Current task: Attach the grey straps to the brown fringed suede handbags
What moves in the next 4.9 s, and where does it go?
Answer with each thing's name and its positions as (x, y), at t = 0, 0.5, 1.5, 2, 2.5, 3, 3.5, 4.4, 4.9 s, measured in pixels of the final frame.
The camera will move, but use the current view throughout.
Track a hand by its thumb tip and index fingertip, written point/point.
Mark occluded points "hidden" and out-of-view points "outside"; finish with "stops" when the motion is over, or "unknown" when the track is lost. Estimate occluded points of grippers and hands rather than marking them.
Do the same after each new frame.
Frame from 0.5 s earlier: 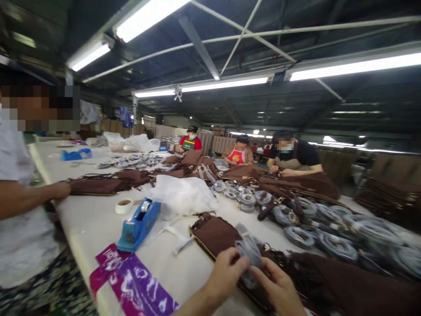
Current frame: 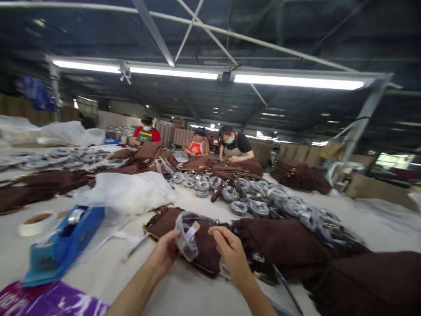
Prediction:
coiled grey plastic-wrapped strap: (187, 237) (186, 231) (181, 231) (179, 230) (168, 227) (172, 228) (186, 219) (229, 223) (235, 228)
small white paper band: (192, 231) (190, 226) (188, 228) (186, 229) (213, 232) hidden hidden hidden hidden
left hand: (185, 233)/(190, 234) (180, 227)/(185, 224) unknown
right hand: (215, 235)/(212, 237) (266, 243)/(257, 229) (186, 292)/(184, 286) (195, 222)/(195, 228) (219, 221)/(223, 225) (176, 238)/(176, 235) (186, 226)/(185, 228) (243, 185)/(226, 214) (249, 196)/(237, 217)

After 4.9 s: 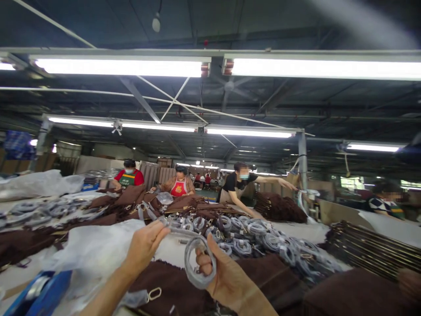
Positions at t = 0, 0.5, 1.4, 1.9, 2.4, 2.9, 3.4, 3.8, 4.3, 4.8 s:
coiled grey plastic-wrapped strap: (199, 261) (197, 248) (192, 270) (194, 263) (205, 244) (200, 243) (214, 220) (188, 259) (199, 253) (167, 266)
right hand: (205, 230)/(198, 249) (205, 235)/(200, 241) (204, 273)/(193, 270) (205, 264)/(198, 260) (210, 247)/(210, 236) (200, 251)/(203, 242) (216, 220)/(216, 215) (191, 258)/(189, 260) (200, 246)/(201, 245) (207, 256)/(200, 264)

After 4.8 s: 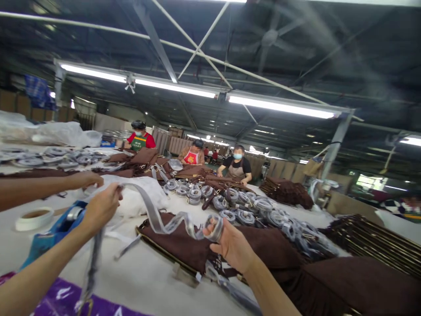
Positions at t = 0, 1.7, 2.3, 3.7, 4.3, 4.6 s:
coiled grey plastic-wrapped strap: (181, 219) (224, 242) (249, 239) (218, 212) (224, 118) (201, 136)
right hand: (221, 219)/(212, 224) (251, 233)/(247, 230) (267, 250)/(249, 243) (227, 206)/(227, 233) (245, 95)/(232, 100) (202, 145)/(203, 150)

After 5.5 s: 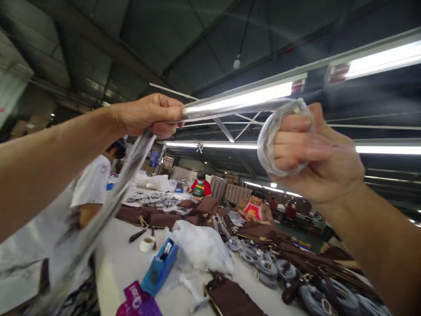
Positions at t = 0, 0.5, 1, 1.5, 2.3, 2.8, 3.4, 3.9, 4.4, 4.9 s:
coiled grey plastic-wrapped strap: (282, 136) (215, 198) outside (198, 237) outside outside outside outside outside outside
left hand: (180, 113)/(183, 129) (175, 273)/(167, 313) (134, 307)/(141, 288) (174, 284)/(179, 261) outside outside outside outside outside/(193, 306) outside
right hand: (305, 161)/(294, 153) (222, 193)/(208, 196) outside (211, 220)/(204, 224) outside outside (232, 315)/outside outside outside/(235, 315) outside

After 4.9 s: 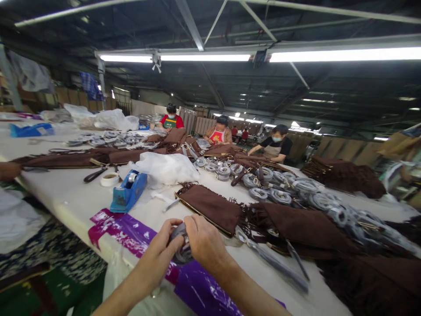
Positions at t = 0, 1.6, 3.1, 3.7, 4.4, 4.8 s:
coiled grey plastic-wrapped strap: (182, 244) (152, 214) (180, 214) (180, 217) (181, 219) (175, 228)
small white paper band: hidden (178, 217) (175, 209) (170, 213) (175, 215) (182, 218)
left hand: (183, 233)/(185, 224) (147, 212)/(152, 227) (183, 221)/(182, 218) (182, 221)/(180, 220) (180, 227)/(177, 226) (178, 231)/(174, 234)
right hand: (191, 229)/(185, 229) (176, 220)/(177, 228) (182, 218)/(178, 212) (182, 216)/(181, 215) (185, 232)/(185, 237) (185, 228)/(189, 229)

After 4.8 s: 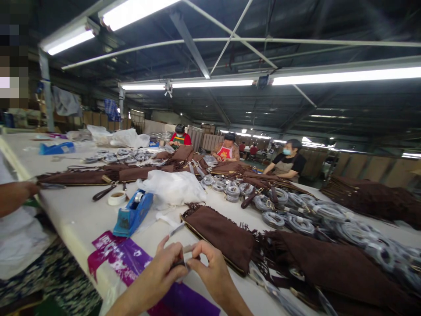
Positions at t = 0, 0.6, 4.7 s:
right hand: (191, 262)/(195, 265) (190, 258)/(186, 254) (92, 243)/(97, 244)

